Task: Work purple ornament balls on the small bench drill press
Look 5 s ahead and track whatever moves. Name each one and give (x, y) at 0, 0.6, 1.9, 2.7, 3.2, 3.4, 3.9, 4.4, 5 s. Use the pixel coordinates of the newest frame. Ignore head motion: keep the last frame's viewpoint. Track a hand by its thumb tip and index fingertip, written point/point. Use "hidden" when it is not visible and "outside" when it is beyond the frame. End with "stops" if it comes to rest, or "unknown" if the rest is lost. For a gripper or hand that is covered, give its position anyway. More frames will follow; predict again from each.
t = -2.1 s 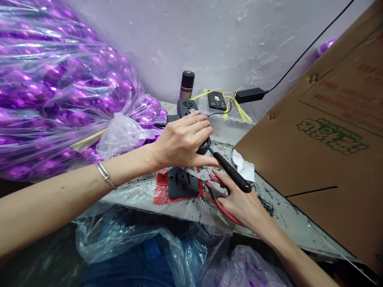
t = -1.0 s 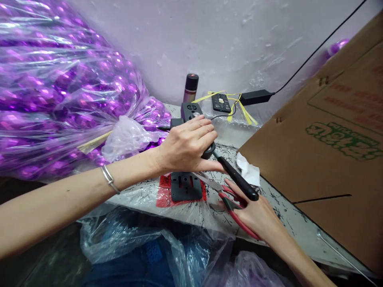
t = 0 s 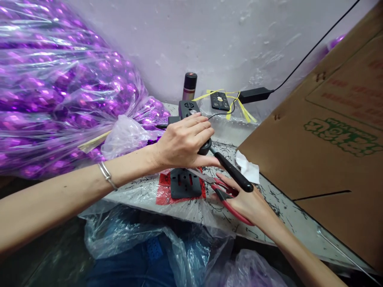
red-handled scissors: (218, 187) (223, 188) (209, 178) (218, 195) stops
left hand: (220, 167)/(213, 135) (220, 166)/(213, 137) (224, 169)/(212, 138) (177, 174)/(179, 167) (186, 170)/(189, 170) (184, 170)/(189, 170) (185, 167)/(190, 168) (189, 169)/(191, 169) (185, 168)/(191, 170)
right hand: (214, 194)/(215, 175) (218, 197)/(216, 179) (231, 195)/(225, 178) (232, 201)/(240, 191) stops

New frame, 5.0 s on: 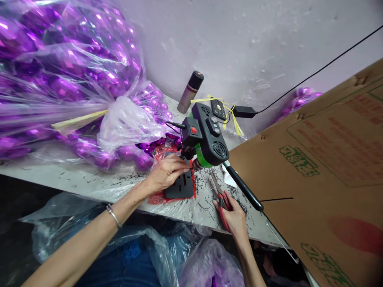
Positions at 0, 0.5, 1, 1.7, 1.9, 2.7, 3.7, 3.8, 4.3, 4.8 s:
white tissue sheet: (229, 176) (229, 176) (229, 176) (228, 167) (229, 168) (202, 181) hidden hidden (236, 186) (236, 186)
small white tissue wad: hidden hidden hidden hidden hidden hidden (197, 191) (198, 190) (190, 174) (187, 175)
left hand: (187, 169)/(191, 171) (187, 166)/(192, 172) (186, 171)/(191, 171) (169, 193)/(169, 195) (170, 194)/(171, 195) (175, 196)/(177, 192) (176, 192)/(178, 190) stops
right hand: (215, 201)/(222, 193) (215, 200)/(221, 192) (215, 200)/(221, 190) (228, 175)/(230, 170) (233, 175)/(231, 172) (206, 175)/(203, 173) (223, 187)/(223, 180) (206, 194)/(205, 183) (192, 173)/(192, 174) (192, 176)/(192, 173)

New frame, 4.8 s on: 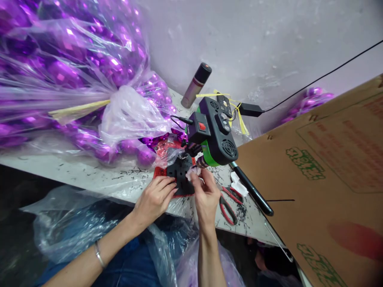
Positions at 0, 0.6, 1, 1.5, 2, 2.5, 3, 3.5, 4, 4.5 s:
small white tissue wad: (192, 173) (187, 171) (191, 179) (184, 180) (179, 175) (186, 171) (192, 171) (198, 172) (198, 168) (207, 173)
right hand: (196, 174)/(195, 171) (192, 168)/(192, 172) (195, 176)/(198, 175) (189, 176)/(190, 177) (188, 172)/(190, 175) (190, 168)/(191, 175) (194, 168)/(195, 169) (197, 170)/(202, 168) (193, 168)/(197, 165) (204, 168)/(208, 165)

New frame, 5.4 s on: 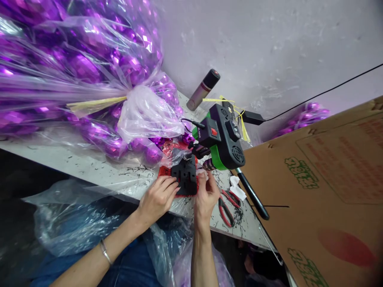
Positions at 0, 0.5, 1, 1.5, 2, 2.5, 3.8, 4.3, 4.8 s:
red-handled scissors: (224, 203) (224, 203) (224, 203) (224, 203) (224, 203) (231, 200) (229, 201) (212, 206) (204, 195)
small white tissue wad: (202, 174) (195, 173) (196, 175) (194, 175) (252, 212) hidden hidden (247, 212) (247, 212)
left hand: (177, 188)/(180, 185) (177, 188)/(179, 185) (177, 188)/(179, 185) (177, 189)/(181, 185) (186, 177)/(188, 174) (195, 169)/(199, 169) (197, 166)/(201, 170) (186, 168)/(188, 171) (186, 191)/(187, 186)
right hand: (201, 173)/(200, 170) (200, 176)/(199, 173) (198, 175)/(198, 174) (196, 175)/(194, 172) (248, 207)/(250, 205) (233, 205)/(238, 196) (233, 213)/(237, 196) (219, 220)/(227, 197) (210, 213)/(219, 191)

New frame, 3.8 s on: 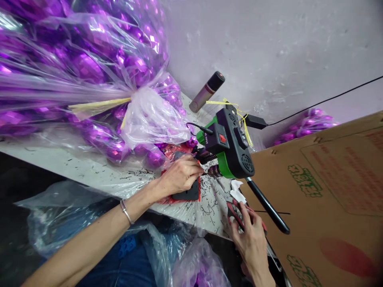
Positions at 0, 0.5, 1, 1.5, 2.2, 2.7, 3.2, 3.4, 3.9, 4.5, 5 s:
red-handled scissors: (236, 212) (222, 222) (214, 211) (218, 214) (215, 217) (216, 212) (220, 219) (217, 214) (219, 220) (219, 220) (217, 208)
left hand: (201, 171)/(204, 176) (189, 173)/(191, 176) (188, 196)/(189, 191) stops
right hand: (235, 219)/(239, 202) (221, 227)/(229, 204) (213, 220)/(222, 198) (212, 226)/(222, 206) (205, 225)/(220, 209) (207, 226)/(221, 210) (205, 225)/(219, 209) (204, 225)/(218, 209) (202, 225)/(216, 210) (201, 224)/(216, 209) (204, 220)/(219, 207)

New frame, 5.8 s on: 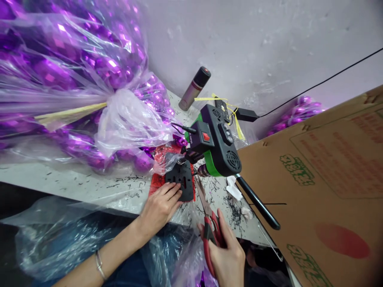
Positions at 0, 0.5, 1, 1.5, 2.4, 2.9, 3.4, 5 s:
red-handled scissors: (209, 221) (211, 222) (205, 217) (201, 212) (205, 218) (204, 216) (204, 211) hidden
right hand: (207, 218)/(220, 204) (206, 228)/(217, 210) (200, 220)/(214, 204) (198, 219)/(214, 205) stops

